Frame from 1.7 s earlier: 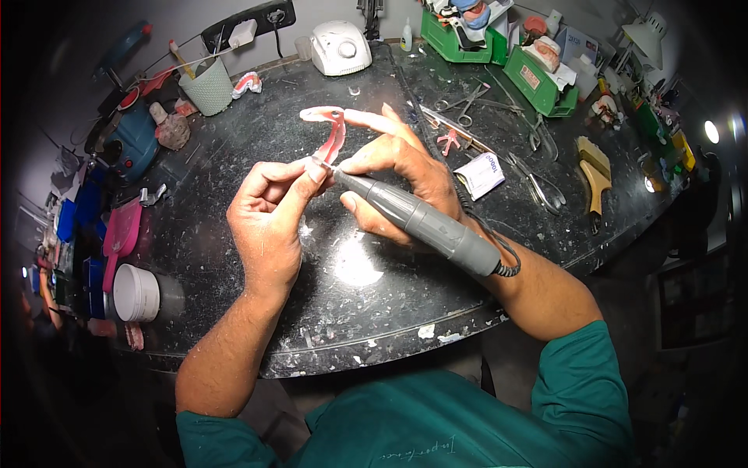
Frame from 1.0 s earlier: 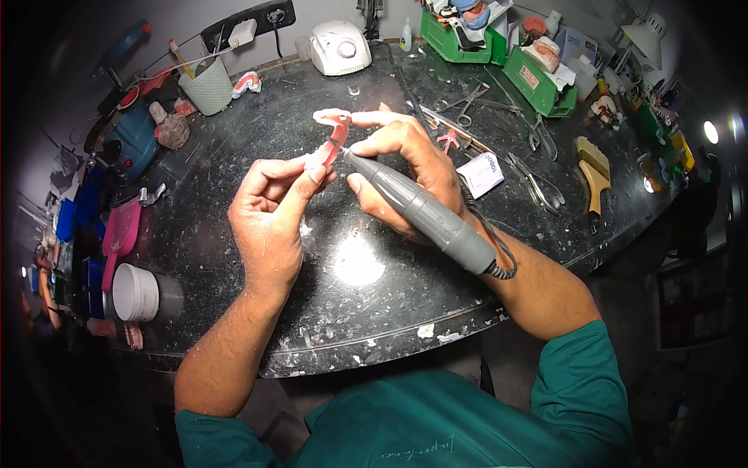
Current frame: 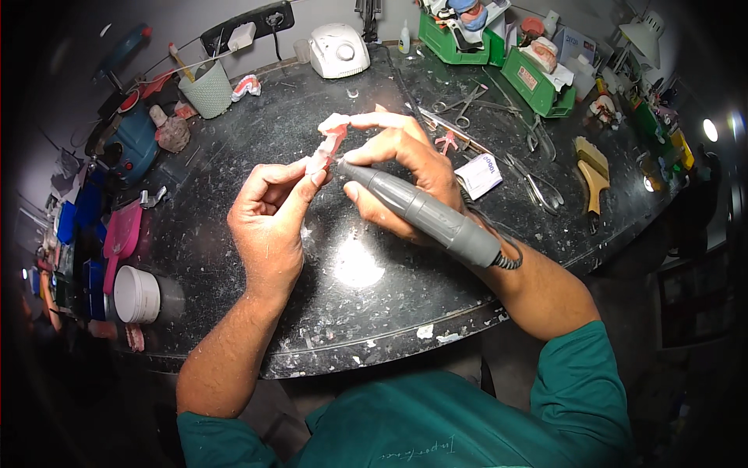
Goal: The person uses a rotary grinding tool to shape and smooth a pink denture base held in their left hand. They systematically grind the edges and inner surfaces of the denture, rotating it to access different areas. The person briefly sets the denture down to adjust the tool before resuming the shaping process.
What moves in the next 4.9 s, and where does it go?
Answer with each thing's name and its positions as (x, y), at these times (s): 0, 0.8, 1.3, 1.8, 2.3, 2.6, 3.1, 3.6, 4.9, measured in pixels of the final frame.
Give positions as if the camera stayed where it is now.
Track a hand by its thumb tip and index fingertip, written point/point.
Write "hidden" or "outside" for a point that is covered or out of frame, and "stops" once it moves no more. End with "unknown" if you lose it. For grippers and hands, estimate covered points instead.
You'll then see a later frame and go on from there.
pink denture base: (332, 139) (335, 136) (335, 136) (339, 141) (337, 145) (343, 143) (335, 151) (337, 135) (325, 172)
gray rotary grinding handpiece: (423, 212) (421, 215) (415, 214) (446, 155) (435, 160) (436, 171) (428, 188) (442, 173) (430, 170)
left hand: (314, 177)/(309, 167) (309, 177)/(309, 167) (310, 173)/(310, 165) (296, 173)/(297, 161) (310, 167)/(318, 162) (291, 157)/(314, 168) (322, 176)/(311, 147) (333, 180)/(324, 181) (300, 168)/(333, 167)
right hand: (358, 191)/(355, 159) (352, 199)/(353, 172) (353, 196)/(355, 171) (371, 132)/(366, 123) (362, 151)/(362, 129) (363, 155)/(365, 125) (359, 166)/(359, 129) (366, 149)/(372, 112) (356, 163)/(355, 133)

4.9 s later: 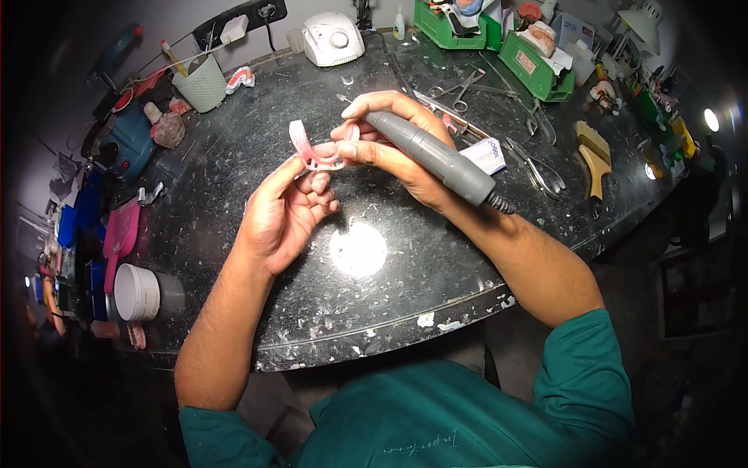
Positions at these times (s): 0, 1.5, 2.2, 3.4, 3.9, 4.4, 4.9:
pink denture base: (320, 158) (320, 155) (324, 140) (300, 158) stops
gray rotary grinding handpiece: (428, 153) (427, 160) (436, 155) (440, 129) (439, 127) (438, 134) (434, 136)
left hand: (296, 155)/(329, 153) (302, 149)/(314, 133) (295, 151)/(296, 129) (270, 145)/(302, 123) stops
right hand: (352, 147)/(349, 118) (352, 142)/(355, 105) (361, 142)/(356, 121) (375, 118)/(363, 124) (370, 121)/(360, 126) (364, 125)/(357, 127) (359, 134)/(352, 130)

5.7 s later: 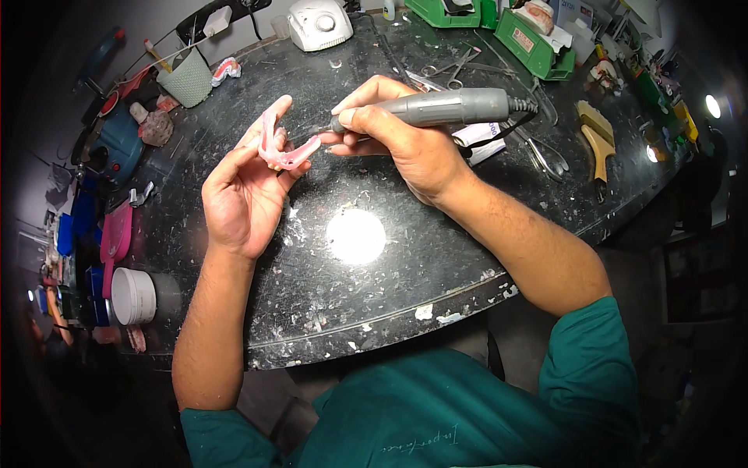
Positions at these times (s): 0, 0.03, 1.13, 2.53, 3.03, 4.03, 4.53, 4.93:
pink denture base: (282, 158) (282, 158) (284, 153) (286, 143) (288, 144) stops
gray rotary grinding handpiece: (425, 109) (425, 108) (419, 125) (424, 126) (419, 134) (419, 141) (419, 143) (421, 151)
right hand: (349, 111)/(341, 114) (348, 112)/(341, 116) (332, 136)/(332, 126) (337, 128)/(335, 116) (332, 133)/(331, 122) (331, 138)/(327, 124) (328, 141)/(328, 125) (330, 139)/(327, 118)

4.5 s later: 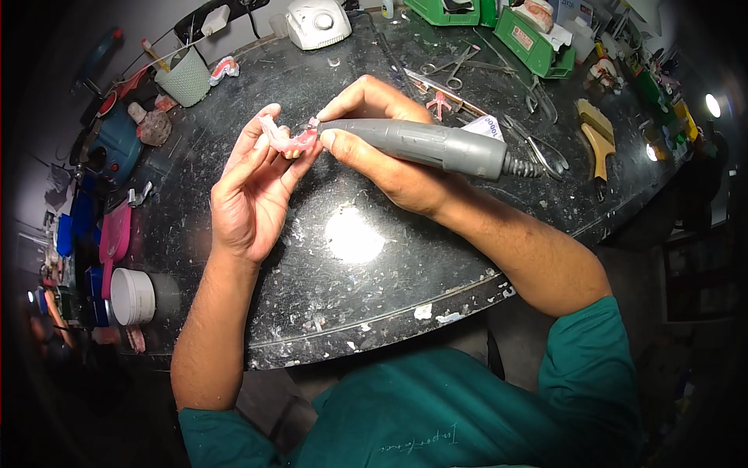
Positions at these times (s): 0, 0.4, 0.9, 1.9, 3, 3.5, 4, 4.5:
pink denture base: (290, 143) (290, 142) (287, 143) (285, 142) (311, 117) (292, 137) (315, 139) (302, 149)
gray rotary grinding handpiece: (417, 142) (420, 149) (409, 168) (411, 167) (430, 119) (416, 144) (417, 112) (426, 103)
left hand: (258, 141)/(275, 110) (259, 141)/(271, 107) (258, 145)/(267, 107) (260, 148)/(263, 106) (298, 160)/(266, 122) (300, 148)/(291, 128) (281, 136)/(295, 114) (273, 133)/(285, 119)
right hand: (326, 140)/(326, 124) (327, 138)/(325, 117) (323, 156)/(322, 131) (322, 159)/(326, 130) (336, 119)/(338, 80) (324, 143)/(322, 99) (344, 110)/(343, 101) (366, 83)/(350, 91)

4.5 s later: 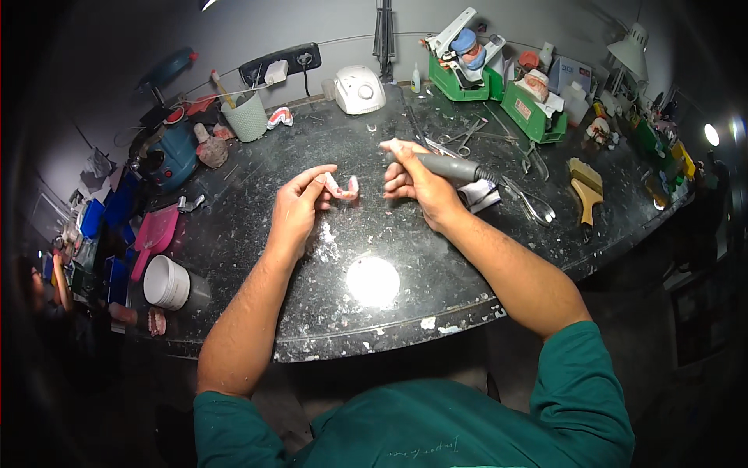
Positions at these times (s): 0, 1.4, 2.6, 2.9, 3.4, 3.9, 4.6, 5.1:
gray rotary grinding handpiece: (438, 165) (356, 191) (318, 190) (307, 190) (126, 157) (112, 150) (97, 124) (113, 148)
folded banknotes: (479, 194) (479, 194) (479, 194) (479, 194) (479, 194) (497, 171) (500, 149) (537, 127)
left hand: (322, 177)/(331, 168) (379, 226)/(378, 238) (335, 192)/(349, 210) (325, 192)/(342, 210) (116, 147)/(144, 144) (106, 142)/(127, 139) (76, 121)/(105, 108) (95, 138)/(115, 125)
right hand: (396, 147)/(383, 152) (360, 194)/(344, 196) (383, 192)/(387, 188) (380, 190)/(382, 183) (471, 172)/(473, 159) (502, 175)/(506, 163) (503, 153)/(503, 143) (540, 131)/(532, 119)

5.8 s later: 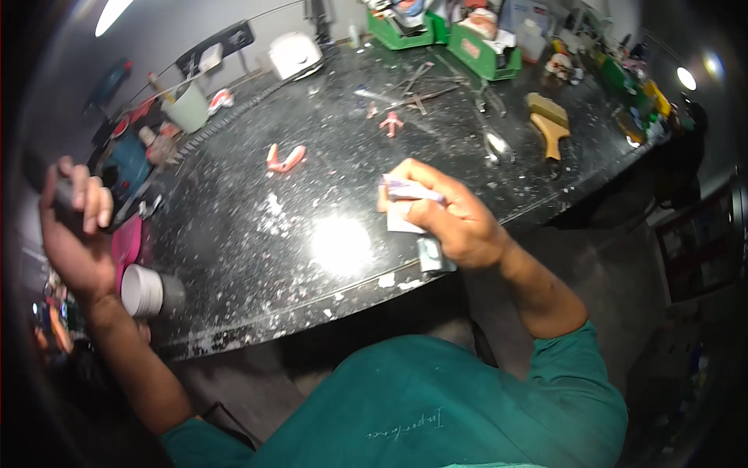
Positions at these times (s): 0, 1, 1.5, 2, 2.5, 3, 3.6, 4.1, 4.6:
gray rotary grinding handpiece: (58, 187) (174, 171) (451, 74) (446, 112) (441, 117) (427, 114) (405, 186) (417, 176) (417, 176)
folded banknotes: (411, 213) (227, 257) hidden hidden hidden hidden hidden hidden hidden
left hand: (60, 175)/(75, 170) (207, 256)/(224, 187) (318, 422)/(320, 422) (325, 423)/(329, 424) (334, 462)/(338, 464) (333, 421)/(337, 422) (330, 390)/(333, 390) (327, 368)/(331, 368) (326, 375)/(330, 374)
right hand: (399, 203)/(381, 187) (163, 199)/(186, 201) (460, 62)/(435, 78) (447, 81)/(427, 76) (437, 83)/(418, 83) (420, 115)/(414, 111) (414, 192)/(411, 171) (437, 61)/(435, 58) (439, 93)/(432, 92)

